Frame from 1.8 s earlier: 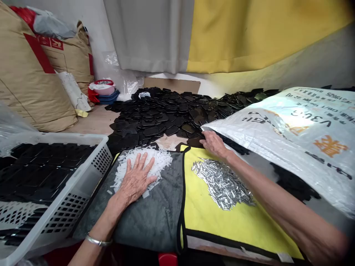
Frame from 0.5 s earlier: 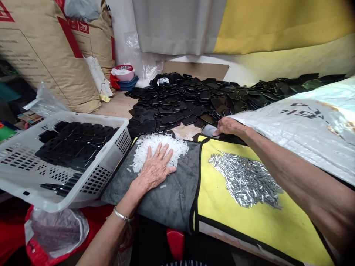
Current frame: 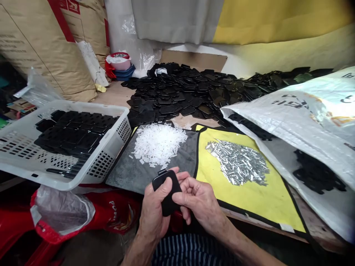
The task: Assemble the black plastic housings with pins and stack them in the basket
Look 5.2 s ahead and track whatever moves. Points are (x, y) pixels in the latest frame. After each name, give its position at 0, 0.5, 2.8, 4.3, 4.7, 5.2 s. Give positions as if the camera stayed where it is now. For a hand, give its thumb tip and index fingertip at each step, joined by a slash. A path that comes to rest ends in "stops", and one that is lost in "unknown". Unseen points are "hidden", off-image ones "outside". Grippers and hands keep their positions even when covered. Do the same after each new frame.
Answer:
smooth black plastic housing cover: (166, 192) (148, 189) (157, 188) (171, 187) (169, 193) (164, 196)
perforated black plastic plate: hidden hidden hidden (175, 191) (171, 198) (164, 199)
left hand: (169, 176)/(174, 168) (148, 185)/(150, 177) (164, 183)/(163, 177) (178, 184)/(180, 178) (176, 189)/(176, 190) (169, 189)/(171, 190)
right hand: (176, 198)/(185, 198) (166, 169)/(164, 168) (268, 144)/(266, 139) (182, 185)/(183, 196) (176, 192)/(184, 205) (179, 159)/(178, 160)

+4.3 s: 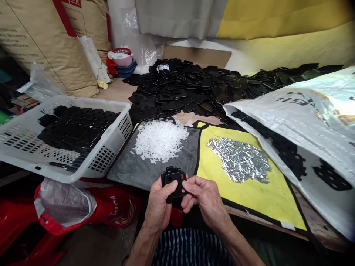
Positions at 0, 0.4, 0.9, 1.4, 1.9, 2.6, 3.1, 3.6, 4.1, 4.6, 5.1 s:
smooth black plastic housing cover: (171, 183) (169, 188) (164, 192) (161, 195) (169, 200) (156, 210) (155, 225) (172, 202) (173, 204) (177, 211) (181, 197)
perforated black plastic plate: (175, 186) (171, 193) (164, 194) (162, 198) (169, 203) (156, 212) (155, 226) (172, 203) (173, 206) (177, 212) (181, 199)
small white plastic pin: hidden hidden hidden (168, 176) (177, 184) hidden hidden hidden hidden hidden hidden
left hand: (178, 179)/(180, 174) (176, 184)/(176, 186) (169, 184)/(171, 185) (164, 189)/(164, 184) (171, 196)/(170, 190) (161, 216)/(158, 199) (158, 230)/(162, 209) (179, 196)/(177, 190) (178, 198)/(180, 191) (188, 206)/(186, 205) (190, 189)/(187, 192)
right hand: (182, 181)/(183, 192) (176, 187)/(184, 201) (179, 155)/(179, 157) (171, 177)/(175, 179) (180, 188)/(182, 185) (170, 193)/(172, 200) (166, 202)/(166, 202) (179, 188)/(177, 185) (180, 189)/(174, 186) (182, 195)/(184, 204) (239, 169)/(238, 174)

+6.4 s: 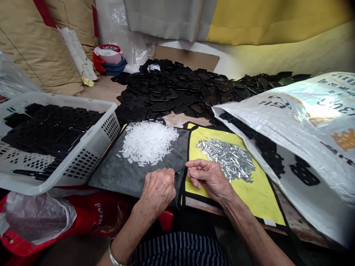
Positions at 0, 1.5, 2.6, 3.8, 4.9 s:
smooth black plastic housing cover: hidden hidden (165, 179) (160, 197) (138, 224)
perforated black plastic plate: hidden hidden (165, 179) (161, 198) (137, 225)
small metal pin: (186, 166) (179, 172) hidden hidden hidden
small metal pin: hidden hidden hidden (172, 181) (141, 200)
left hand: (167, 180)/(171, 182) (165, 179)/(172, 180) (169, 178)/(163, 162) (162, 191)/(157, 173) (142, 222)/(138, 200)
right hand: (189, 172)/(187, 166) (185, 170)/(182, 166) (221, 172)/(221, 175) (174, 182)/(179, 174) (142, 203)/(145, 209)

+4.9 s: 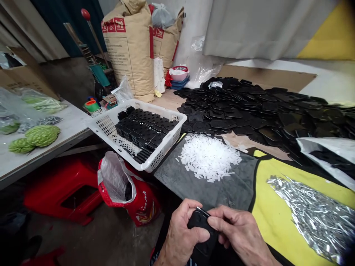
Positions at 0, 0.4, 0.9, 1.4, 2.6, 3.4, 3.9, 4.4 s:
smooth black plastic housing cover: (202, 233) (197, 222) (134, 131) (131, 147) hidden hidden hidden hidden
perforated black plastic plate: (202, 235) (197, 223) (134, 131) (131, 147) hidden hidden hidden hidden
small metal pin: (204, 212) (198, 207) hidden hidden hidden hidden hidden hidden
smooth black plastic housing cover: hidden hidden hidden hidden hidden hidden (204, 124) (198, 190)
left hand: (211, 235)/(202, 210) (203, 238)/(197, 201) (155, 209)/(165, 202) (157, 213)/(163, 206) (166, 215)/(168, 210) unknown
right hand: (207, 215)/(206, 223) (201, 212)/(213, 222) (139, 120)/(149, 125) (133, 144)/(131, 145) (129, 146)/(130, 146) (197, 123)/(202, 118) (207, 123)/(211, 119) (214, 210)/(216, 208)

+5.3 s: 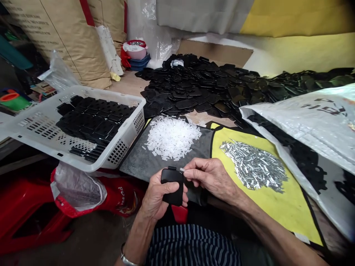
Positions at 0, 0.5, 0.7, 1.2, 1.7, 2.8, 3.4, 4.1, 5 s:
smooth black plastic housing cover: (172, 186) (173, 196) (171, 198) (169, 194) (176, 199) (179, 212) (186, 218) outside (216, 215)
small white plastic pin: (183, 170) (185, 182) (186, 187) (189, 200) (187, 200) (186, 199) (191, 202) hidden hidden
left hand: (180, 183)/(177, 176) (185, 198)/(179, 189) (184, 199)/(177, 195) (180, 193)/(175, 191) (185, 195)/(181, 192) (188, 221)/(186, 209) (195, 224)/(194, 214) outside/(247, 262) (227, 213)/(225, 211)
right hand: (184, 172)/(185, 177) (194, 203)/(190, 209) (195, 206)/(189, 212) (188, 204)/(185, 205) (192, 198)/(194, 213) (192, 197)/(195, 211) (194, 202)/(195, 213) (247, 241)/(232, 239) (317, 176)/(330, 176)

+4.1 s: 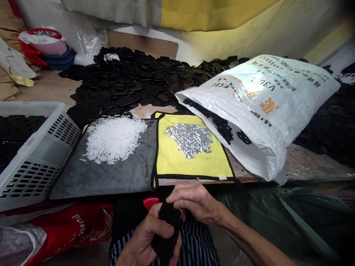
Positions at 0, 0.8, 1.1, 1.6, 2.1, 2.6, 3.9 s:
smooth black plastic housing cover: (168, 229) (155, 194) (149, 189) (138, 198) (127, 201) (132, 208) (135, 185)
perforated black plastic plate: hidden hidden (230, 137) (153, 208) (145, 208) (134, 211) (137, 186)
left hand: (173, 228)/(181, 218) (163, 188)/(164, 186) (138, 177)/(156, 176) (150, 204)/(153, 187) (139, 201)/(141, 192) (138, 197)/(145, 204) (142, 184)/(142, 184)
right hand: (173, 203)/(167, 207) (224, 133)/(231, 130) (226, 131)/(228, 136) (148, 192)/(142, 192) (143, 190)/(146, 187) (140, 191)/(132, 188) (189, 146)/(188, 148)

